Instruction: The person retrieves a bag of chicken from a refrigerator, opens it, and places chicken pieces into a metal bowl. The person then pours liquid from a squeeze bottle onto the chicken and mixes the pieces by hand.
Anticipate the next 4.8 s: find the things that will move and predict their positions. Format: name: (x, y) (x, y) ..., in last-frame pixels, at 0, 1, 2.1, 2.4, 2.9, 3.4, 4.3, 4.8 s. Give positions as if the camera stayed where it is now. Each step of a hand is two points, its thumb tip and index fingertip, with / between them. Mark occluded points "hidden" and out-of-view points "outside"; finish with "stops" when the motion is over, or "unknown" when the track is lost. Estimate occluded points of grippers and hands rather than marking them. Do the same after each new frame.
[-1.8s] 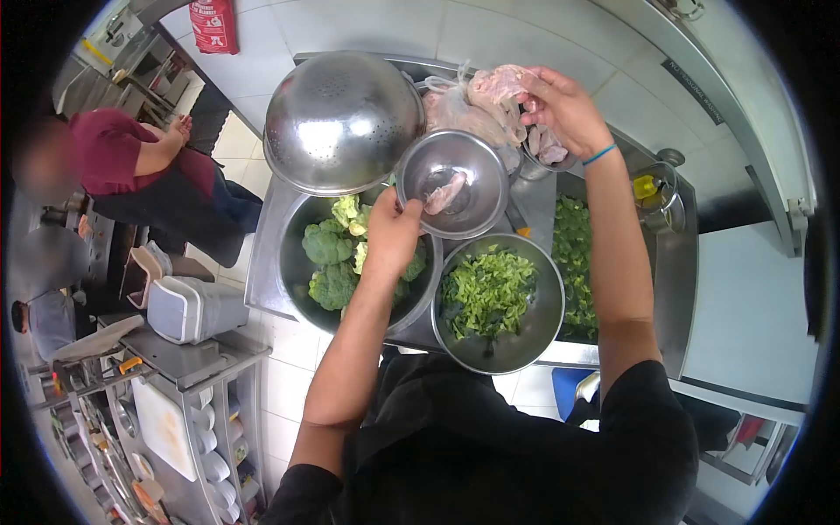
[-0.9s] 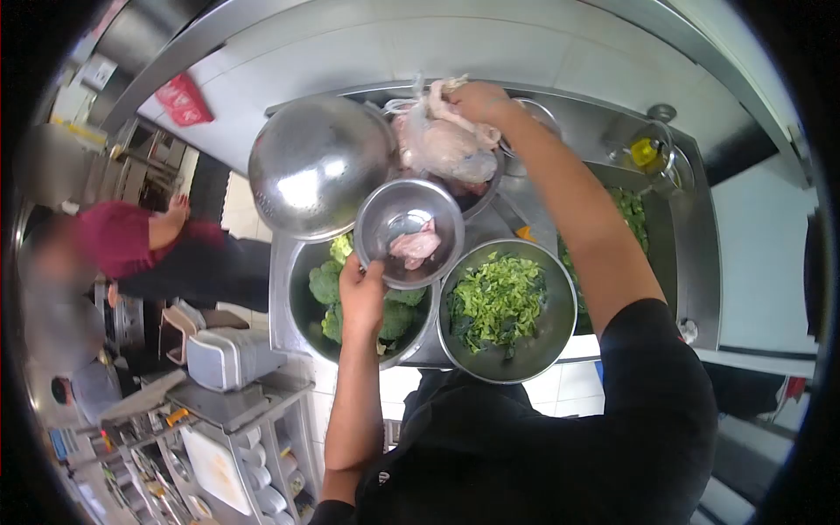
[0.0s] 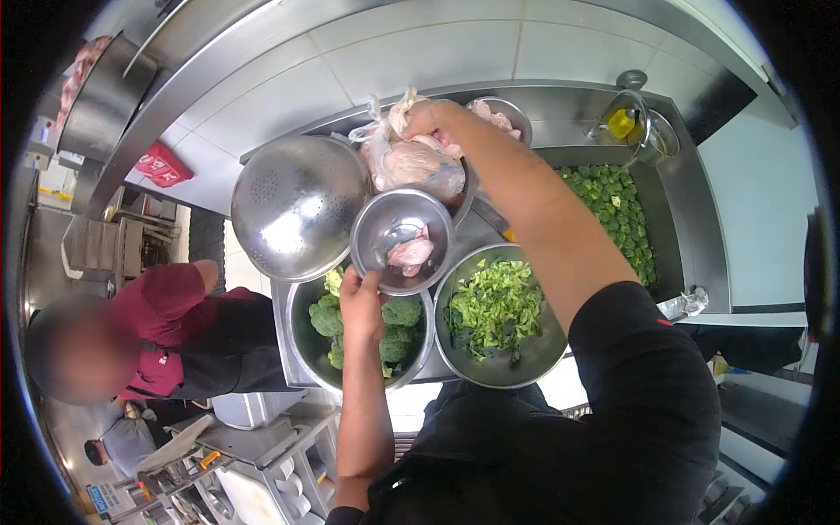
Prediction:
raw chicken wing: hidden (472, 126) (395, 247) (401, 243) (396, 243) (398, 237) (411, 238) hidden
raw chicken wing: hidden hidden hidden hidden hidden hidden (440, 134) (409, 216)
left hand: (375, 269)/(376, 262) (378, 253)/(380, 245) (376, 277)/(376, 268) (380, 273)/(381, 262) (376, 271)/(375, 265) (382, 270)/(380, 265) (393, 265)/(392, 257) (393, 275)/(387, 264)
right hand: (406, 140)/(416, 131) (458, 133)/(462, 126) (425, 129)/(415, 124) (438, 124)/(430, 110) (434, 117)/(431, 109) (431, 117)/(433, 113) (419, 139)/(430, 139) (436, 124)/(432, 122)

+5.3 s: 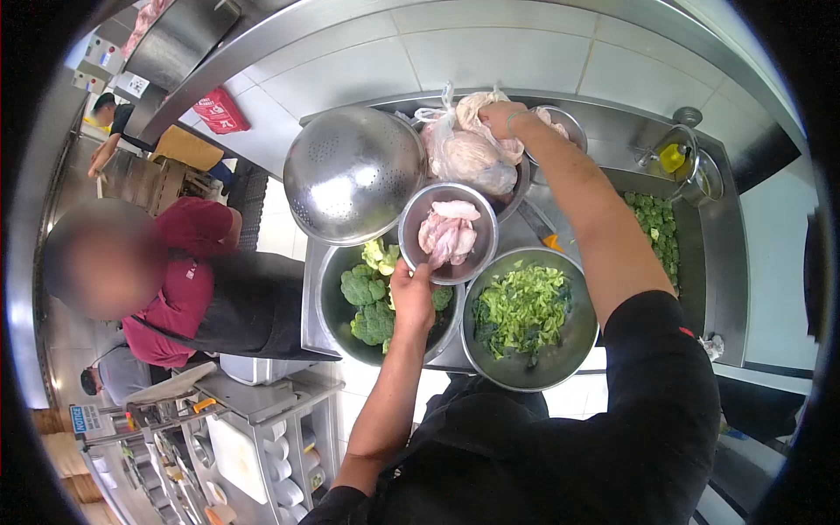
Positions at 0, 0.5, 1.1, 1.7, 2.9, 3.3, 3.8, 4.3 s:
small metal bowl: (448, 232) (445, 239) (442, 241) (438, 267) (424, 361) (426, 407) (419, 462) (422, 478)
raw chicken wing: (455, 210) (452, 215) (451, 218) (447, 242) hidden hidden hidden hidden
left hand: (429, 261)/(427, 252) (428, 269)/(422, 257) (425, 272)/(420, 260) (418, 296)/(417, 282) (404, 392)/(398, 370) (428, 444)/(416, 422) (433, 492)/(420, 474) (442, 505)/(428, 491)
right hand: (493, 127)/(484, 120) (506, 130)/(511, 125) (523, 150)/(519, 140) (561, 188)/(559, 189) (567, 340)/(577, 322) (615, 229)/(612, 228) (578, 178)/(573, 162) (604, 189)/(595, 173)

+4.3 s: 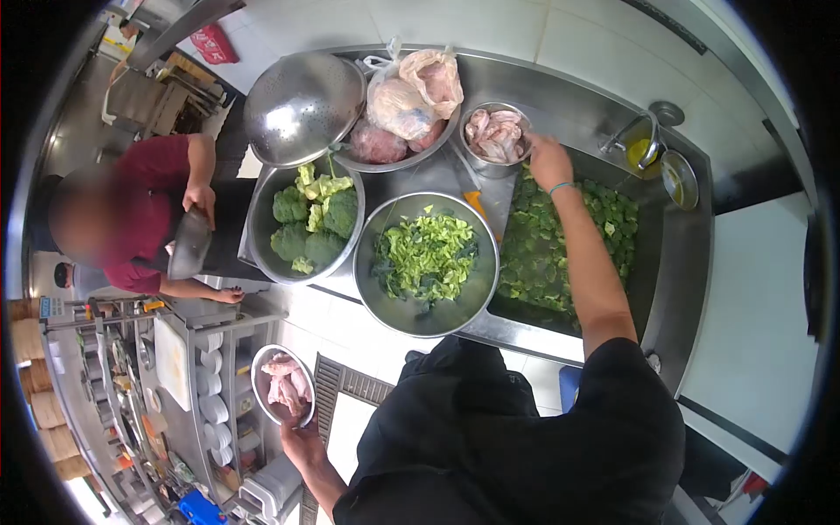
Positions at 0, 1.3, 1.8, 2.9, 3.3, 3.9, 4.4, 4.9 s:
small metal bowl: (283, 386) (288, 410) (293, 412) (298, 409) (300, 401) (302, 395) (304, 391) (307, 389)
bony raw chicken piece: hidden hidden hidden hidden hidden (471, 135) (463, 134) (493, 262)
left hand: (292, 418)/(287, 401) (302, 439)/(296, 425) (305, 441)/(298, 425) (307, 438)/(300, 427) (305, 430)/(302, 419) (308, 424)/(303, 411) (309, 424)/(305, 413) (314, 424)/(306, 406)
right hand: (533, 152)/(526, 136) (486, 139)/(500, 130) (480, 143)/(496, 129) (483, 154)/(492, 141) (482, 153)/(487, 142) (490, 126)/(488, 123) (488, 143)/(485, 130) (485, 284)/(488, 257)

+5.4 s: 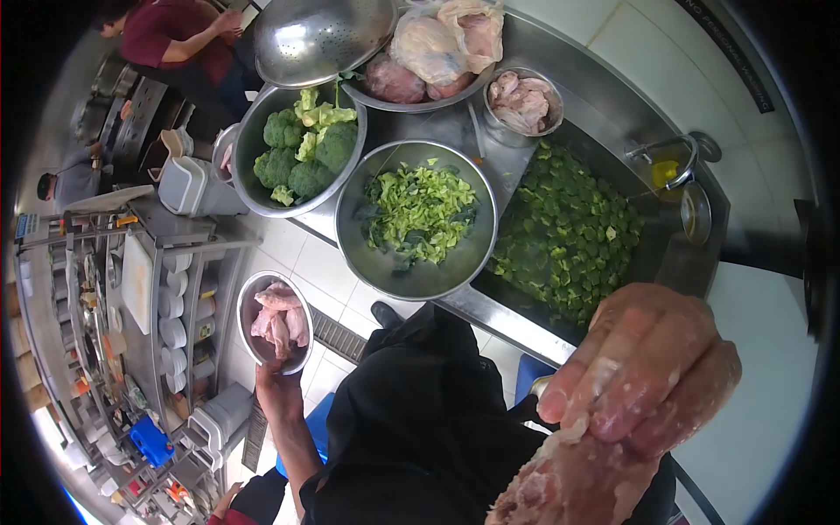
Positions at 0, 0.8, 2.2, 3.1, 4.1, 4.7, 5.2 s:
small metal bowl: (274, 323) (266, 340) (201, 439) (180, 463) (170, 474) (165, 479) (169, 471)
translucent white squeeze bottle: hidden hidden hidden hidden (108, 477) (123, 496) (175, 495)
left hand: (275, 363)/(272, 345) (270, 376)/(263, 354) (214, 452)/(211, 449) (188, 477)/(189, 475) (107, 478)/(108, 477) (120, 501)/(117, 496) (172, 495)/(172, 488)
right hand: (543, 521)/outside (538, 157)/(549, 143) (175, 360)/(171, 356) (175, 451)/(174, 449) (167, 468)/(167, 466) (162, 477)/(166, 471) (167, 469)/(168, 465)

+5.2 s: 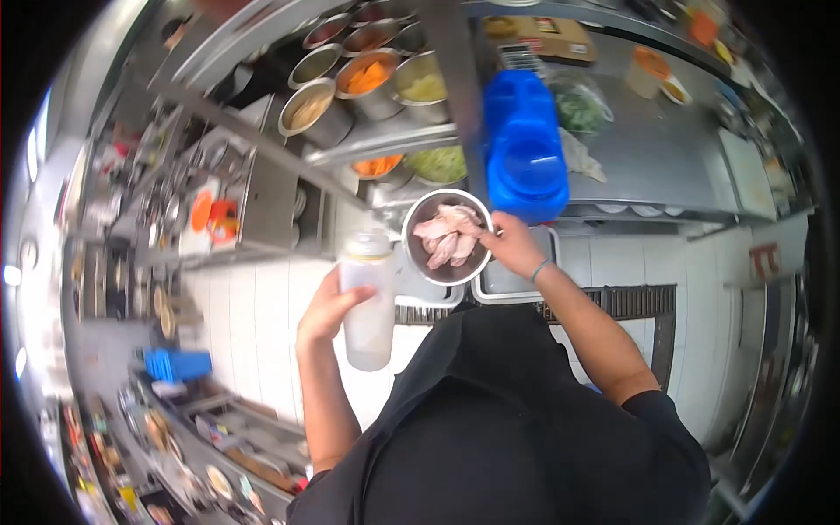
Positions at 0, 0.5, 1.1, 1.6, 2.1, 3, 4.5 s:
small metal bowl: (448, 236) (438, 249) (435, 243) (427, 244) (436, 233) (434, 264) (383, 279)
translucent white squeeze bottle: (367, 299) (381, 304) (369, 308) (379, 296) (338, 289) hidden hidden
left hand: (366, 291)/(368, 265) (388, 325)/(366, 297) (376, 323)/(360, 300) (382, 314)/(365, 289) (338, 304)/(309, 251) outside (365, 288)/(379, 284)
right hand: (476, 233)/(487, 233) (455, 238)/(464, 240) (455, 236)/(465, 238) (446, 235)/(456, 237) (456, 228)/(466, 231) (451, 253)/(461, 255) (413, 202)/(412, 197)

